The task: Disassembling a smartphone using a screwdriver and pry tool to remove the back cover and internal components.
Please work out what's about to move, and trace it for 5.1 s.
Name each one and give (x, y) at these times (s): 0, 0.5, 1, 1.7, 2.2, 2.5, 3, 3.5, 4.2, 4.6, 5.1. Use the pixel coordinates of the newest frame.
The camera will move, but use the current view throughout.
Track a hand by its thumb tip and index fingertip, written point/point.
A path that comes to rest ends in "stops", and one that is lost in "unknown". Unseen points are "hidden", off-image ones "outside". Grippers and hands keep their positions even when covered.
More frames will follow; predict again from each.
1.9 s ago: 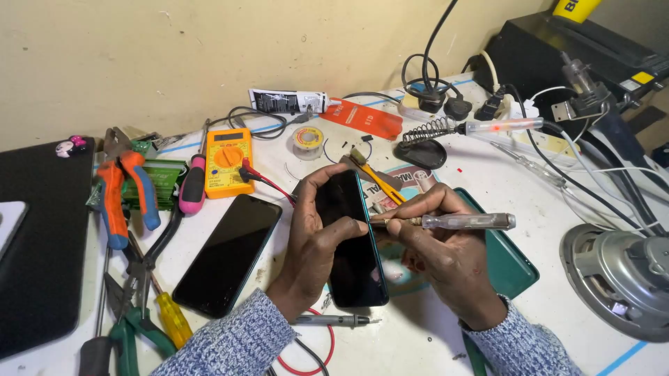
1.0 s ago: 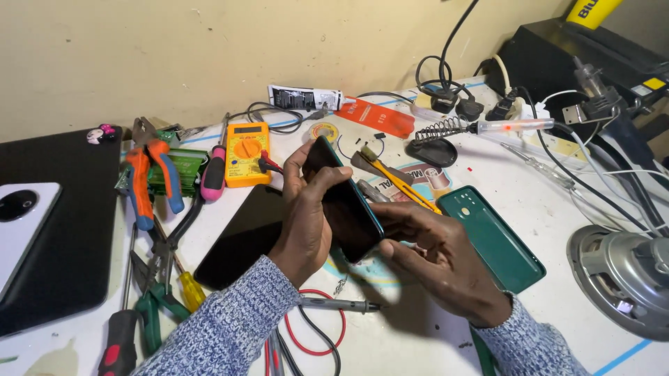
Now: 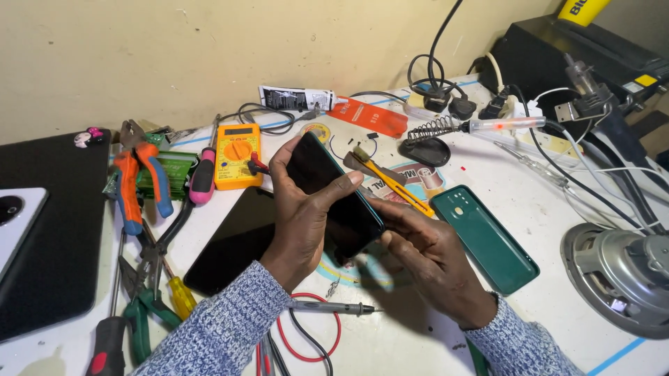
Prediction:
black smartphone: (336, 195) (336, 195) (336, 194) (335, 192) (338, 189) (339, 191) (340, 197) (345, 191) (344, 192) (352, 198) (360, 198)
left hand: (356, 177)/(304, 141) (358, 180)/(304, 141) (348, 168)/(299, 144) (341, 163)/(299, 148) (343, 162)/(299, 148) (342, 163)/(303, 148) (342, 165)/(307, 151) (349, 162)/(311, 150) (346, 161)/(308, 150) (356, 164)/(323, 151) (383, 199)/(340, 153)
right hand: (384, 235)/(367, 200) (387, 234)/(367, 203) (369, 248)/(356, 203) (362, 249)/(353, 213) (370, 241)/(359, 207) (373, 242)/(363, 202) (367, 249)/(355, 210) (372, 243)/(365, 202) (376, 239)/(365, 206) (389, 246)/(375, 211) (402, 249)/(379, 208)

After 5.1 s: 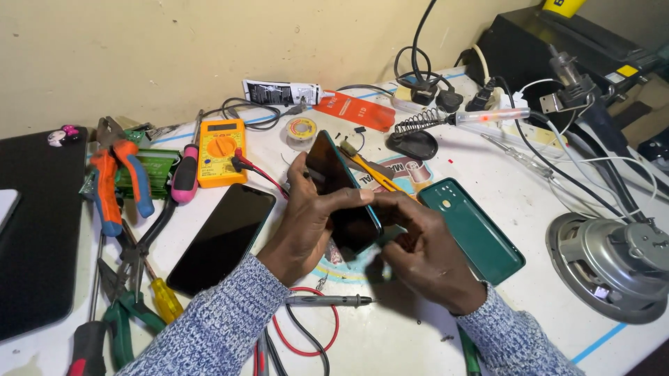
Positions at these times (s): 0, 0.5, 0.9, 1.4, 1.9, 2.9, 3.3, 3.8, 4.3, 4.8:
black smartphone: (344, 193) (358, 200) (357, 204) (361, 207) (361, 208) (348, 206) (349, 208) (352, 207) (356, 204) (362, 209)
clear-handled tester screwdriver: hidden hidden hidden hidden hidden (442, 149) (452, 167) (444, 218) (451, 219) (451, 224)
left hand: (366, 194)/(324, 148) (388, 225)/(330, 138) (391, 231)/(335, 137) (394, 232)/(344, 140) (385, 238)/(347, 137) (372, 229)/(329, 148) (377, 229)/(330, 149) (380, 228)/(329, 147) (382, 230)/(329, 139) (389, 235)/(338, 144)
right hand: (387, 244)/(363, 203) (388, 207)/(378, 196) (387, 210)/(379, 177) (385, 216)/(385, 179) (409, 192)/(392, 183) (439, 172)/(429, 178) (420, 194)/(422, 183) (391, 204)/(413, 201) (398, 204)/(421, 206) (403, 198)/(423, 203)

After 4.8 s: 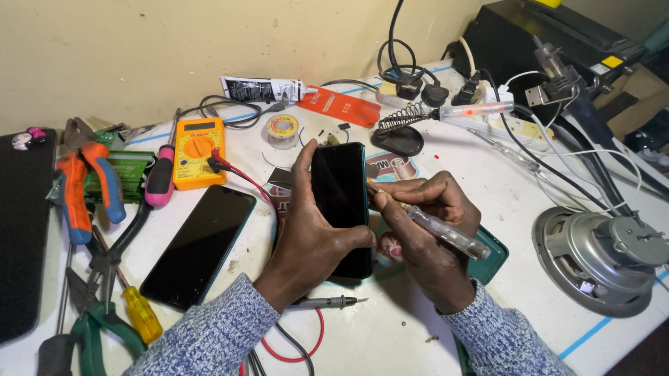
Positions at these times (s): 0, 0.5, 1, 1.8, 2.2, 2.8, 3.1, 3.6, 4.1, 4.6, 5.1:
black smartphone: (342, 209) (352, 218) (343, 215) (352, 222) (355, 223) (362, 224) (358, 227) (355, 229) (352, 228) (354, 223) (346, 231)
clear-handled tester screwdriver: (432, 222) (446, 221) (403, 185) hidden hidden hidden hidden hidden hidden hidden hidden
left hand: (370, 235)/(317, 141) (384, 247)/(332, 145) (367, 249)/(335, 134) (357, 265)/(358, 146) (357, 267)/(362, 147) (352, 273)/(380, 151) (346, 275)/(378, 156) (335, 274)/(377, 165) (328, 268)/(378, 163) (349, 270)/(368, 152) (357, 265)/(370, 201)
right hand: (382, 197)/(403, 202) (396, 191)/(417, 196) (381, 203)/(394, 201) (403, 195)/(388, 181) (405, 198)/(392, 186) (410, 206)/(396, 193) (408, 211)/(390, 197) (403, 220)/(386, 206) (395, 218)/(383, 204) (412, 213)/(390, 198) (388, 206)/(386, 195)

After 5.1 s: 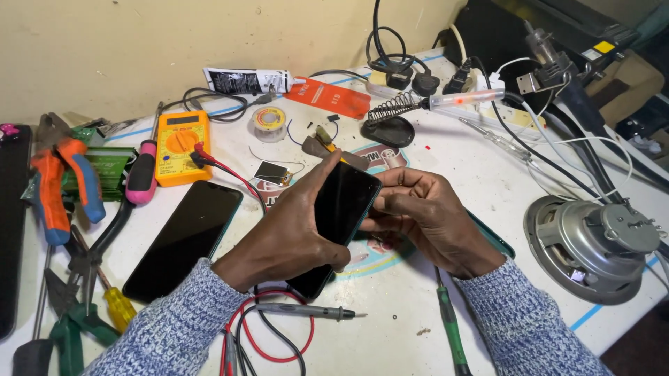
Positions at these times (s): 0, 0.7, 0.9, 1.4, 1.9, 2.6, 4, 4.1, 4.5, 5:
black smartphone: (334, 225) (337, 221) (338, 222) (330, 220) (328, 214) (337, 212) (287, 181) (299, 191) (317, 212) (320, 207)
grey multimeter probe with black lead: (316, 311) (316, 311) (316, 311) (316, 311) (316, 311) (316, 311) (385, 207) (399, 204) (419, 195) (422, 199)
left hand: (345, 259)/(357, 194) (347, 256)/(333, 145) (347, 256)/(337, 143) (350, 248)/(329, 141) (351, 243)/(320, 136) (355, 245)/(322, 133) (309, 199)/(269, 110) (323, 212)/(289, 118) (343, 241)/(320, 137) (351, 233)/(317, 130)
right hand: (377, 198)/(375, 187) (368, 210)/(362, 201) (373, 208)/(369, 207) (361, 199)/(348, 188) (352, 215)/(343, 188) (370, 219)/(357, 201) (388, 194)/(372, 180) (384, 185)/(380, 164) (372, 190)/(378, 184) (372, 195)/(374, 190)

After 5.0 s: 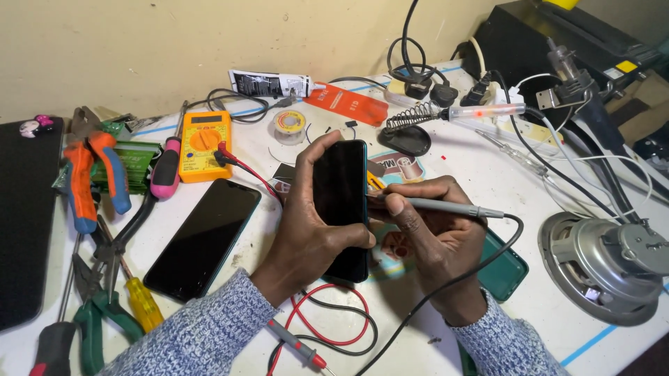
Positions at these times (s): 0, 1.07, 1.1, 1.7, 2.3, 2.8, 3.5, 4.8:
black smartphone: (342, 210) (343, 206) (344, 206) (337, 209) (342, 208) (340, 212) (357, 216) (333, 222)
grey multimeter probe with black lead: (444, 207) (437, 207) (438, 207) (442, 215) (437, 216) (450, 207) (441, 216) (366, 254)
left hand: (372, 237)/(342, 135) (363, 232)/(338, 133) (362, 233)/(339, 133) (363, 206)/(342, 131) (369, 212)/(349, 136) (362, 209)/(348, 142) (375, 225)/(369, 153) (361, 212)/(350, 153)
right hand: (394, 200)/(396, 196) (388, 202)/(389, 197) (389, 200)/(390, 196) (391, 206)/(393, 196) (389, 204)/(395, 192) (403, 191)/(405, 187) (394, 194)/(398, 183) (375, 159)/(354, 155)

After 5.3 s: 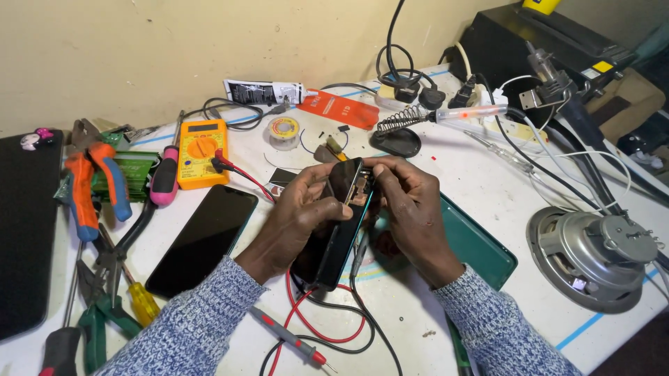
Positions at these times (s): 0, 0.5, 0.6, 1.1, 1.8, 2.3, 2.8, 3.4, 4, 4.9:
black smartphone: (327, 222) (317, 212) (320, 212) (312, 209) (311, 220) (322, 233) (330, 240) (330, 219) (309, 204) (320, 227)
teal phone back cover: (345, 229) (338, 228) (337, 228) (332, 214) (325, 223) (335, 232) (342, 241) (364, 238) (372, 234) (407, 228)
left hand: (350, 211)/(345, 168) (328, 188)/(352, 168) (337, 189)/(364, 174) (327, 166)/(360, 189) (343, 169)/(361, 182) (349, 163)/(369, 194) (343, 169)/(342, 223) (317, 143)/(324, 197) (306, 143)/(330, 146) (327, 163)/(349, 169)
right hand: (381, 166)/(362, 160) (380, 169)/(366, 164) (381, 167)/(370, 161) (340, 218)/(357, 145) (346, 212)/(352, 169) (364, 176)/(357, 169) (360, 185)/(358, 181) (386, 181)/(371, 167) (421, 190)/(388, 151) (461, 174)/(417, 139)

